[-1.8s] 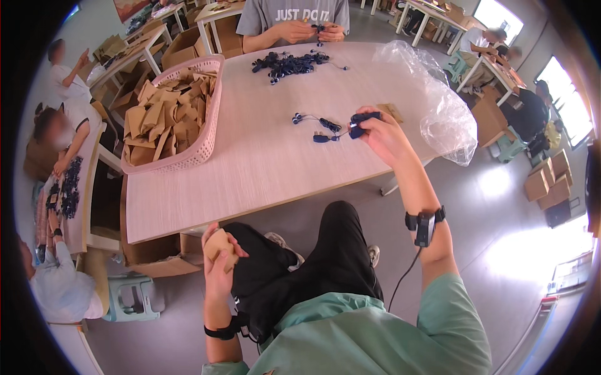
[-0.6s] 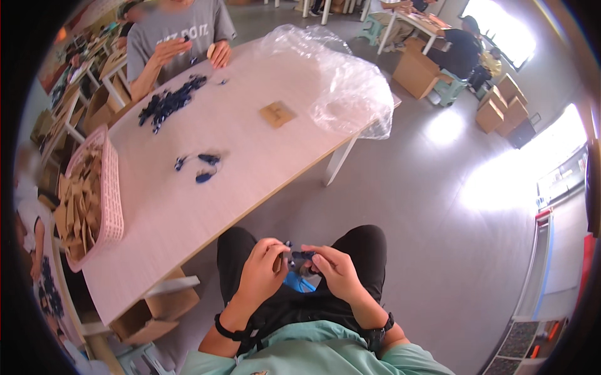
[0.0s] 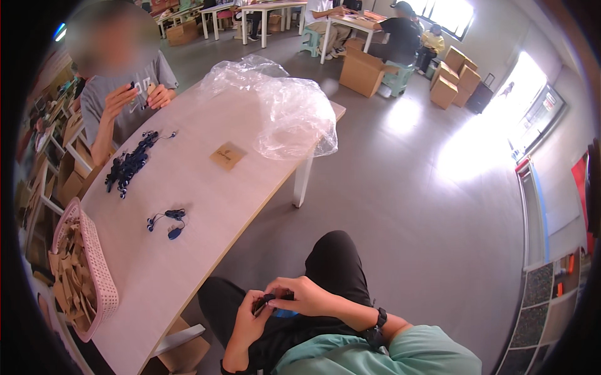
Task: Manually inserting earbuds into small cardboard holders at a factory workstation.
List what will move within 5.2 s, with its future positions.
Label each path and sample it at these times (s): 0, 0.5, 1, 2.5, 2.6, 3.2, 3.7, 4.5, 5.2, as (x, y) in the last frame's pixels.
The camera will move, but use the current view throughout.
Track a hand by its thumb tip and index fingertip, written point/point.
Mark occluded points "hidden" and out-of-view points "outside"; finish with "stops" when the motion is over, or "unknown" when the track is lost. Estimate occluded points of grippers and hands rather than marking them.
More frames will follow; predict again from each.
dark blue wired earbuds: (270, 299) (273, 298) (271, 297) (292, 287) (291, 288) (291, 297) (284, 296) (287, 296) (282, 291)
small brown cardboard holder: (258, 306) (254, 304) (254, 309) (255, 312) (256, 311) (283, 317) (286, 329) (275, 319) (272, 319)
left hand: (274, 306)/(267, 298) (264, 301)/(261, 293) (266, 304)/(269, 297) (265, 315)/(251, 290) (267, 315)/(252, 290) (298, 319)/(299, 309) (285, 318)/(299, 317) (285, 310)/(290, 308) (282, 312)/(284, 303)
right hand: (274, 304)/(268, 292) (282, 302)/(272, 285) (278, 297)/(273, 289) (302, 266)/(293, 279) (303, 265)/(293, 278) (286, 275)/(277, 293) (278, 270)/(276, 290) (282, 280)/(272, 295) (277, 277)/(268, 288)

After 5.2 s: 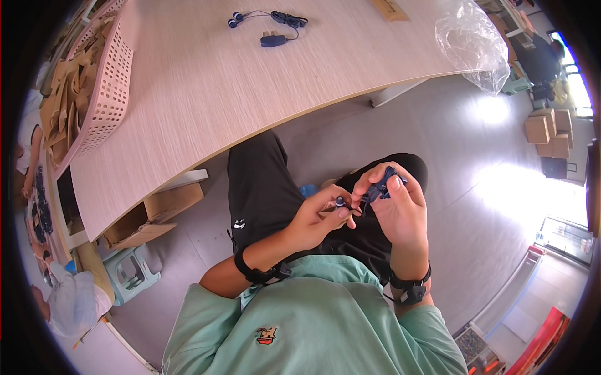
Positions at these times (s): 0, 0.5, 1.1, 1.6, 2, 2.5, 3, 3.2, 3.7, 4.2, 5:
dark blue wired earbuds: (375, 191) (366, 200) (359, 212) (366, 202) (362, 202) (354, 214) (344, 203) (341, 198) (296, 155) (237, 100) (241, 104)
small brown cardboard holder: (328, 215) (330, 215) (333, 217) (338, 216) (339, 222) (335, 219) (331, 213) (332, 214) (305, 206) (240, 104) (245, 109)
left hand: (346, 213)/(354, 203) (351, 213)/(354, 201) (353, 222)/(355, 179) (354, 223)/(361, 195) (358, 232)/(359, 222) (356, 231)/(357, 214) (354, 225)/(355, 214) (352, 224)/(354, 217) (328, 216)/(333, 204) (284, 106)/(288, 86) (279, 110)/(283, 92)
right hand: (398, 175)/(372, 180) (354, 202)/(349, 197) (341, 216)/(340, 202) (356, 209)/(348, 197) (362, 206)/(344, 196) (342, 224)/(336, 210) (340, 205)/(321, 201) (337, 196)/(320, 189) (311, 223)/(293, 191) (268, 109)/(247, 97) (271, 103)/(262, 89)

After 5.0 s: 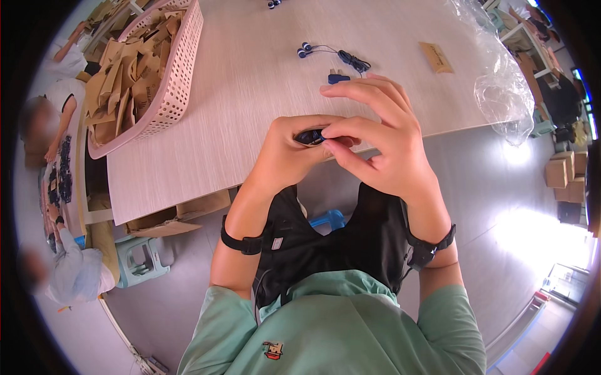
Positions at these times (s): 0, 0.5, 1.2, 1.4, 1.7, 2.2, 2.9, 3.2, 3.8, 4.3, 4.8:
dark blue wired earbuds: (311, 137) (304, 139) (309, 139) (313, 134) (315, 127) (321, 97) hidden hidden hidden hidden hidden
small brown cardboard holder: (311, 141) (307, 143) (312, 142) (317, 138) (319, 131) (322, 102) (319, 99) (319, 101) (321, 144) (334, 219) (329, 228)
left hand: (341, 148)/(345, 132) (340, 147)/(352, 129) (339, 146)/(353, 125) (339, 141)/(354, 121) (337, 141)/(348, 106) (331, 114)/(317, 82) (313, 100)/(318, 76) (307, 102)/(328, 79) (321, 156)/(329, 117) (321, 221)/(320, 216) (318, 232)/(319, 234)
right hand: (339, 143)/(336, 131) (323, 148)/(327, 141) (328, 147)/(335, 137) (331, 141)/(337, 132) (333, 140)/(332, 127) (336, 112)/(335, 91) (323, 91)/(318, 88) (328, 91)/(312, 87) (337, 173)/(353, 106) (318, 231)/(305, 184) (315, 235)/(300, 203)

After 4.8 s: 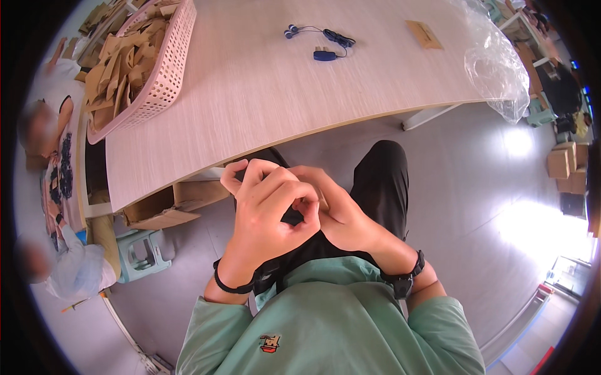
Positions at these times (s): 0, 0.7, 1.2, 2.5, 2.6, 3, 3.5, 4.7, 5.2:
small brown cardboard holder: (318, 200) (314, 194) (331, 216) (336, 221) (337, 222) (341, 210) (309, 212) (299, 209) (313, 225)
left hand: (306, 203)/(306, 203) (310, 202)/(309, 200) (323, 217)/(324, 216) (315, 224)/(312, 222) (316, 223)/(313, 220) (336, 227)/(343, 192) (311, 246)/(303, 189) (301, 204)/(322, 198) (318, 220)/(322, 200)
right hand: (305, 209)/(288, 175) (305, 204)/(294, 173) (326, 231)/(304, 201) (343, 240)/(314, 219) (344, 241)/(314, 220) (342, 208)/(328, 168) (329, 203)/(325, 191) (323, 202)/(327, 192) (335, 208)/(335, 201)

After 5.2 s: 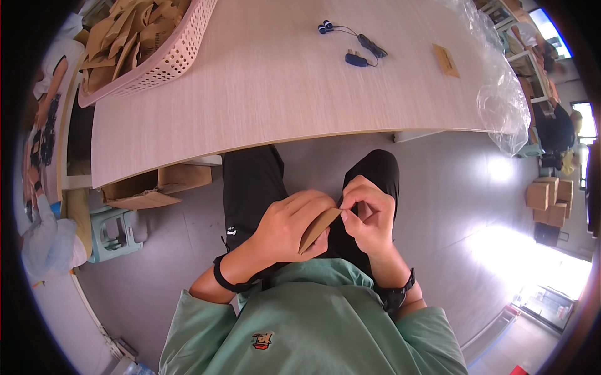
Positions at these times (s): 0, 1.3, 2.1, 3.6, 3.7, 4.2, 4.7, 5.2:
small brown cardboard holder: (319, 229) (263, 202) (455, 69) (417, 55) stops
dark blue wired earbuds: (359, 46) (359, 46) (359, 46) (391, 203) (389, 204) (374, 224) (381, 211) (380, 219)
small brown cardboard holder: hidden hidden hidden (316, 200) (322, 201) (331, 197) (349, 209) (352, 215)
left hand: (322, 224)/(331, 205) (234, 173)/(280, 167) (155, 143)/(178, 119) (306, 177)/(328, 172) (314, 179)/(336, 173) (335, 176)/(349, 178) (366, 221)/(368, 210) (365, 206)/(370, 201)
right hand: (340, 213)/(343, 207) (325, 215)/(329, 206) (454, 83)/(467, 63) (394, 208)/(384, 188) (391, 210)/(383, 189) (381, 227)/(380, 220) (386, 218)/(385, 203) (388, 222)/(382, 216)

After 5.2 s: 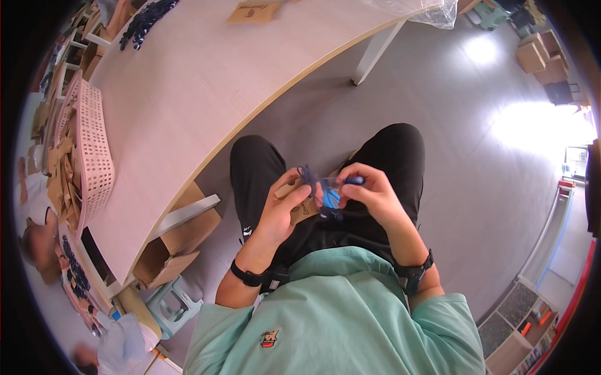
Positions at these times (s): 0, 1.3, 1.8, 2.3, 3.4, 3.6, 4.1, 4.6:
dark blue wired earbuds: (327, 191) (330, 187) (316, 189) (314, 187) (347, 185) (349, 180) (354, 172) (354, 175)
small brown cardboard holder: (298, 202) (304, 202) (295, 196) (293, 198) (326, 212) (324, 212) (320, 213) (317, 223)
left hand: (306, 186)/(312, 177) (324, 198)/(324, 188) (314, 194)/(312, 186) (307, 189)/(306, 179) (347, 216)/(344, 196) (341, 214)/(340, 193) (337, 214)/(343, 198) (329, 204)/(342, 198)
right hand: (344, 187)/(337, 183) (336, 191)/(330, 171) (322, 192)/(315, 171) (309, 193)/(297, 166) (366, 157)/(343, 179) (369, 154)/(347, 172) (374, 146)/(352, 162) (371, 153)/(349, 168)

